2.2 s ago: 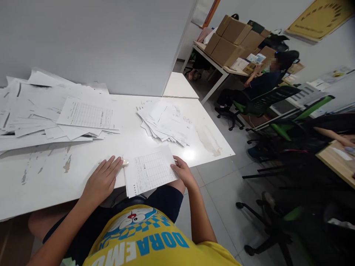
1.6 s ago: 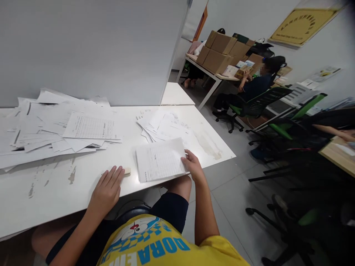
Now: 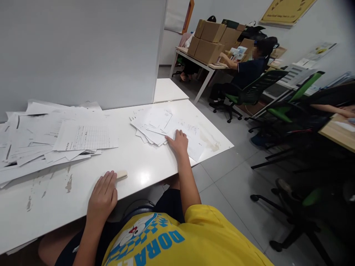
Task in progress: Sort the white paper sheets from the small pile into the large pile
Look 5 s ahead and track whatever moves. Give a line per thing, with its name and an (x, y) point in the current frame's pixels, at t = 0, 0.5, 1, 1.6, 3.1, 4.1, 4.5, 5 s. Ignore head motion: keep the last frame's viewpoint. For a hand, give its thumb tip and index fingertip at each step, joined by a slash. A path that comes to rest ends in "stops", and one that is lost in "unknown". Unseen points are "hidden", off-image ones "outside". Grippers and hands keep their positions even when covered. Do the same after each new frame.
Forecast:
white paper sheets with faint print: (187, 143) (187, 140) (183, 136) (166, 160) (159, 164) (155, 156) (160, 160) (158, 164)
left hand: (114, 188)/(117, 174) (113, 187)/(117, 173) (114, 187)/(117, 173) (140, 164)/(144, 158) (144, 167)/(141, 159) (141, 172)/(139, 165) (140, 171)/(141, 161) (141, 173)/(140, 166)
right hand: (166, 136)/(176, 130) (172, 135)/(176, 132) (170, 132)/(174, 130) (164, 173)/(156, 158) unknown

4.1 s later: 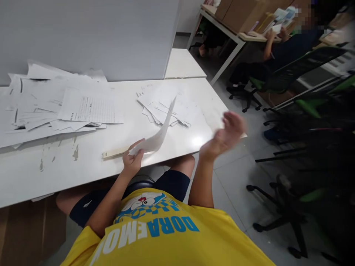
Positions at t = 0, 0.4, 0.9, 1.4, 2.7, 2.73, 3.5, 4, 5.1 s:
white paper sheets with faint print: (160, 135) (165, 139) (163, 143) (160, 153) (152, 160) (151, 159) (125, 102) (58, 99) (58, 99)
left hand: (144, 149)/(142, 143) (143, 148)/(145, 138) (144, 151)/(143, 143) (137, 157)/(123, 144) (119, 166)/(129, 150) (118, 166)/(129, 150) (124, 168)/(126, 155) (123, 166)/(124, 153) (123, 161)/(125, 150)
right hand: (204, 127)/(202, 114) (181, 139)/(185, 123) (181, 130)/(181, 126) (182, 140)/(180, 138) (171, 151)/(171, 149) (171, 151)/(171, 149) (155, 109)/(157, 110) (115, 105)/(119, 97) (175, 112)/(178, 110)

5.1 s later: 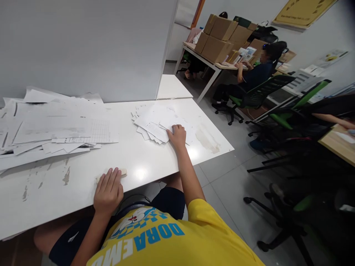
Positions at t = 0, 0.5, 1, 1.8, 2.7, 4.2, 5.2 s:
white paper sheets with round logo: (171, 126) (171, 126) (167, 137) (170, 156) (174, 166) (61, 127) (61, 127)
white paper sheets with oval stamp: hidden hidden hidden hidden hidden (166, 124) (158, 158)
left hand: (119, 183)/(121, 171) (119, 183)/(121, 172) (135, 185)/(137, 171) (145, 163)/(139, 155) (154, 171)/(154, 165) (112, 172)/(118, 163) (146, 166)/(141, 157)
right hand: (169, 130)/(171, 128) (171, 128)/(171, 128) (170, 148)/(166, 144) (185, 157)/(185, 150) (181, 158)/(180, 153) (176, 136)/(178, 129) (167, 182)/(166, 171)

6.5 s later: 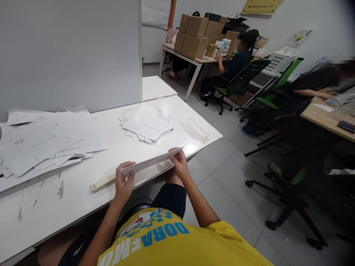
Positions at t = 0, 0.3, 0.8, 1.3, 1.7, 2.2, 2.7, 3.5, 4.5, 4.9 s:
white paper sheets with oval stamp: (151, 162) (148, 164) (142, 178) (137, 179) (137, 171) (133, 131) (71, 121) stops
left hand: (133, 171)/(129, 164) (127, 169)/(111, 156) (114, 189)/(117, 174) (112, 189)/(118, 175) (111, 190)/(116, 174) (113, 187)/(113, 174) (108, 189)/(112, 176) (111, 188)/(112, 175) (112, 187)/(112, 175) (129, 187)/(128, 173)
right hand: (170, 155)/(171, 152) (171, 159)/(170, 156) (166, 171)/(166, 168) (162, 170)/(161, 167) (160, 170)/(159, 168) (158, 138)/(157, 138) (117, 130)/(122, 121) (151, 139)/(157, 130) (149, 135)/(150, 132) (162, 148)/(156, 143)

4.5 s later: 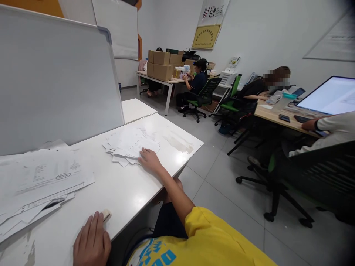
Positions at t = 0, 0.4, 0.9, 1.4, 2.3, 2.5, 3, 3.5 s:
white paper sheets with rows of text: (135, 146) (134, 154) (146, 184) (146, 182) (146, 185) (141, 183) (143, 183) (142, 180)
left hand: (104, 232)/(103, 216) (125, 226)/(122, 208) (134, 185)/(130, 181) (133, 194)/(125, 192) (134, 196)/(129, 191) (130, 195)/(124, 192) (130, 196)/(126, 195) (129, 196)/(123, 196)
right hand: (138, 158)/(139, 154) (153, 170)/(147, 166) (168, 188)/(163, 180) (163, 167)/(164, 156) (162, 170)/(161, 167) (160, 172)/(157, 166) (163, 171)/(160, 163) (165, 170)/(163, 171)

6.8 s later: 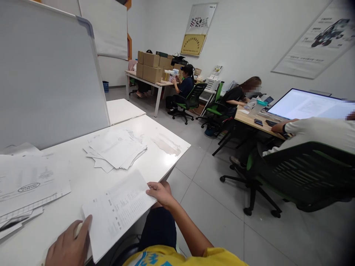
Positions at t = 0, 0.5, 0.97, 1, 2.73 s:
white paper sheets with rows of text: (118, 211) (115, 218) (114, 221) (114, 220) (19, 181)
right hand: (144, 192)/(142, 191) (138, 198)/(138, 199) (137, 198)/(137, 199) (137, 198)/(137, 199) (121, 161)/(130, 148)

